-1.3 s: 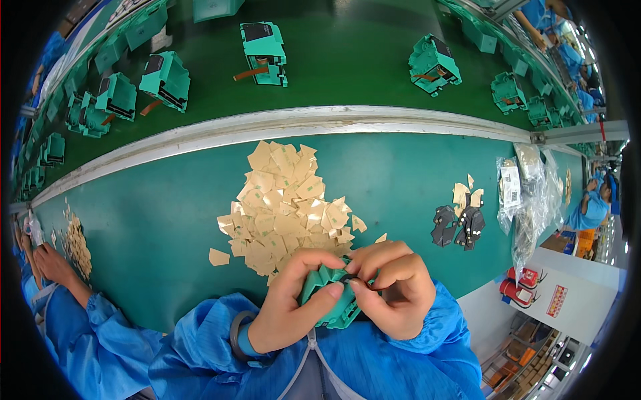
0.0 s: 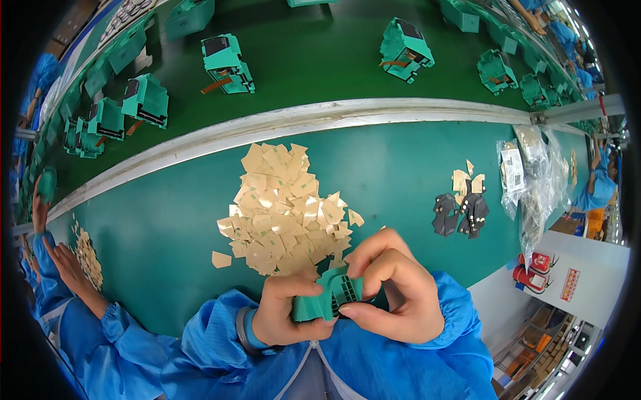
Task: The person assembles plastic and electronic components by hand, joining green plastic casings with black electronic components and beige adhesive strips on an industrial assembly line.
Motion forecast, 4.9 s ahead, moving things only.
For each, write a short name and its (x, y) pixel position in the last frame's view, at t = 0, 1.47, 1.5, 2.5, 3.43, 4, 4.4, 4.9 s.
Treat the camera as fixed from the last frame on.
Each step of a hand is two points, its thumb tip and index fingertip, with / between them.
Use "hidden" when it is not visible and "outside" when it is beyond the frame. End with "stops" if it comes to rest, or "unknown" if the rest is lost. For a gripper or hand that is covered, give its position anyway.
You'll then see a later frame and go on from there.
green plastic casing: (329, 293) (308, 303) (288, 294) (257, 40) stops
flat black adhesive component: (340, 312) (310, 314) (289, 304) (257, 28) stops
flat black adhesive component: hidden hidden hidden (477, 190) (340, 280) (348, 274) (327, 250) (359, 264)
left hand: (334, 321)/(314, 286) (297, 343)/(288, 301) (284, 342)/(275, 283) (305, 207)/(323, 170) (333, 292)/(338, 283) (337, 287)/(342, 281) (320, 267)/(312, 253) (349, 279)/(353, 263)
right hand: (347, 306)/(375, 295) (400, 252)/(404, 196) (429, 218)/(432, 178) (494, 200)/(495, 192) (353, 293)/(353, 277) (361, 284)/(361, 274) (357, 262)/(357, 249) (371, 267)/(366, 252)

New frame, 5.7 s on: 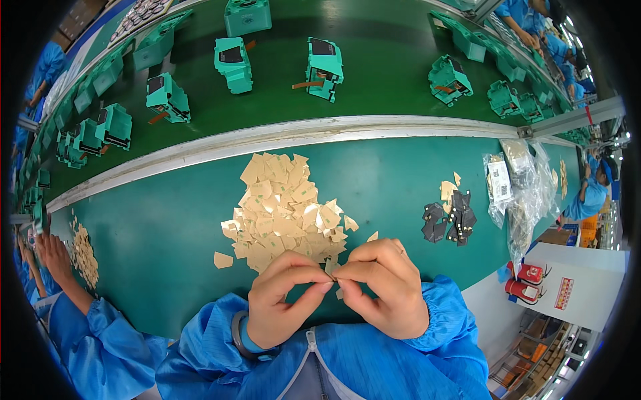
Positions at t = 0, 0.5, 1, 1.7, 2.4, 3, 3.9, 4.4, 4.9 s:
green plastic casing: (531, 107) (531, 107) (531, 107) (531, 107) (525, 109) (388, 306) (378, 280) (380, 280) (382, 267)
flat black adhesive component: (333, 277) (336, 273) (321, 280) (331, 266) (346, 259) (362, 251) (399, 253) (400, 256) (408, 262)
left hand: (327, 286)/(327, 276) (331, 286)/(333, 275) (296, 286)/(304, 305) (299, 280)/(322, 298) (344, 279)/(355, 275) (386, 326)/(408, 274) (384, 277)/(382, 245) (384, 272)/(381, 246) (385, 285)/(382, 254)
right hand: (343, 286)/(341, 271) (349, 281)/(345, 270) (363, 256)/(354, 239) (340, 265)/(340, 261) (513, 118)/(520, 89) (413, 323)/(400, 240) (385, 263)/(409, 246) (387, 264)/(410, 250) (399, 268)/(419, 253)

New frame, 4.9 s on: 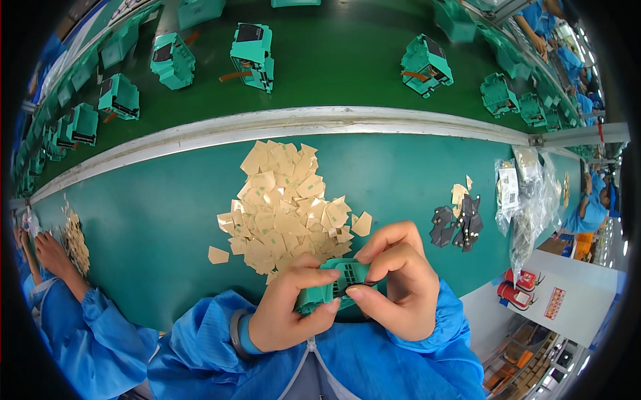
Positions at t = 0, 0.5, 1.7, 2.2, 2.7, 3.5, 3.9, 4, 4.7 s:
green plastic casing: (334, 285) (342, 295) (344, 310) (327, 24) (320, 35) stops
flat black adhesive component: (359, 288) (358, 300) (351, 319) (335, 23) (325, 24) stops
flat black adhesive component: hidden hidden hidden (471, 204) (459, 226) (426, 274) (404, 256) (391, 261) (383, 267)
left hand: (337, 305)/(333, 273) (341, 324)/(322, 284) (336, 348)/(305, 331) (320, 45)/(312, 19) (326, 139)/(326, 84) (416, 271)/(417, 243) (388, 265)/(392, 254) (383, 272)/(387, 262) (371, 273)/(375, 263)
right hand: (349, 292)/(373, 279) (346, 309)/(367, 295) (361, 307)/(363, 248) (474, 214)/(479, 203) (465, 208)/(468, 200) (473, 218)/(479, 212) (419, 279)/(429, 266) (396, 272)/(407, 257) (387, 275)/(396, 255)

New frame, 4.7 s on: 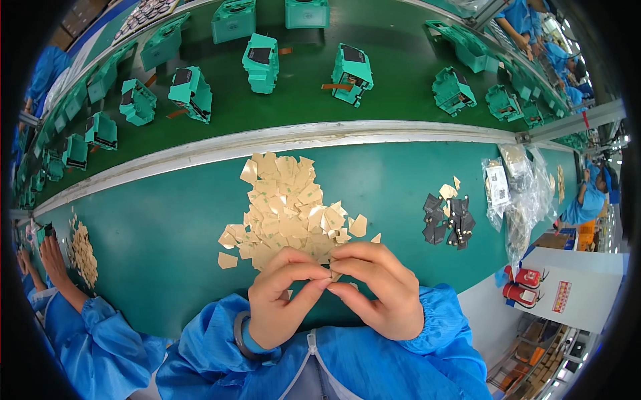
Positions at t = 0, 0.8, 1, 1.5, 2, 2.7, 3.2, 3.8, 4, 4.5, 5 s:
green plastic casing: hidden hidden hidden hidden hidden hidden (534, 114) (534, 114) (534, 114) (555, 115) (414, 288)
flat black adhesive component: (334, 276) (326, 263) (337, 268) (339, 265) (338, 262) (337, 265) (341, 254) hidden hidden hidden (391, 249)
left hand: (326, 282)/(326, 272) (326, 276)/(322, 259) (330, 276)/(324, 249) (329, 275)/(329, 264) (335, 276)/(335, 266) (330, 273)/(329, 263) (326, 258)/(344, 235) (335, 259)/(364, 252) (345, 260)/(374, 251) (354, 267)/(373, 263) (413, 316)/(414, 253)
right hand: (338, 284)/(341, 264) (345, 263)/(345, 243) (355, 266)/(352, 254) (349, 272)/(353, 253) (351, 276)/(350, 262) (378, 234)/(378, 223) (374, 248)/(367, 232) (415, 242)/(415, 233) (522, 129)/(548, 109) (548, 122)/(570, 117) (419, 301)/(413, 238)

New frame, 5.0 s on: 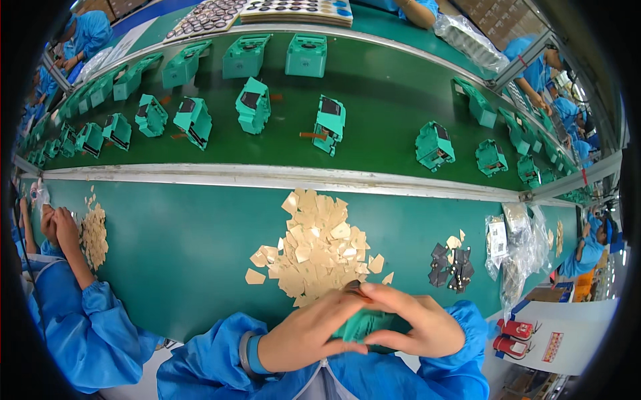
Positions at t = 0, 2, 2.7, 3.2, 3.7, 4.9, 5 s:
green plastic casing: (363, 326) (360, 304) (365, 299) (363, 306) (358, 306) (347, 114) (345, 104)
flat black adhesive component: (353, 288) (371, 287) (377, 314) (376, 310) (376, 308) (345, 112) (347, 102)
left hand: (365, 353)/(373, 295) (356, 304)/(355, 283) (355, 330)/(346, 296) (354, 342)/(350, 310) (349, 338)/(345, 315) (352, 132)/(344, 109) (354, 120)/(345, 100)
right hand: (371, 340)/(365, 280) (367, 294)/(382, 284) (370, 322)/(391, 310) (370, 319)/(384, 307) (373, 318)/(385, 305) (513, 263)/(515, 260) (510, 264)/(510, 261)

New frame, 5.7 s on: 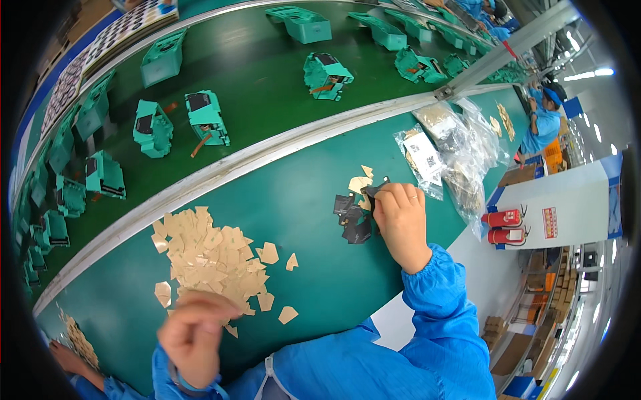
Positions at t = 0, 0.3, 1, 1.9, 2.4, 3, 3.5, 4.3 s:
flat black adhesive component: (375, 191) (380, 197) (263, 311) (256, 292) (246, 268) (269, 281) (271, 275) (263, 276)
left hand: (211, 321)/(218, 312) (279, 330)/(287, 320) (266, 322)/(266, 312) (264, 305)/(259, 298) (237, 286)/(232, 277) (264, 293)/(252, 269) (273, 288)/(267, 279) (266, 291)/(262, 284)
right hand: (380, 205)/(380, 200) (391, 206)/(393, 204) (278, 311)/(270, 304) (271, 301)/(262, 290) (279, 264)/(263, 257) (283, 271)/(270, 264) (284, 273)/(275, 263) (278, 284)/(266, 273)

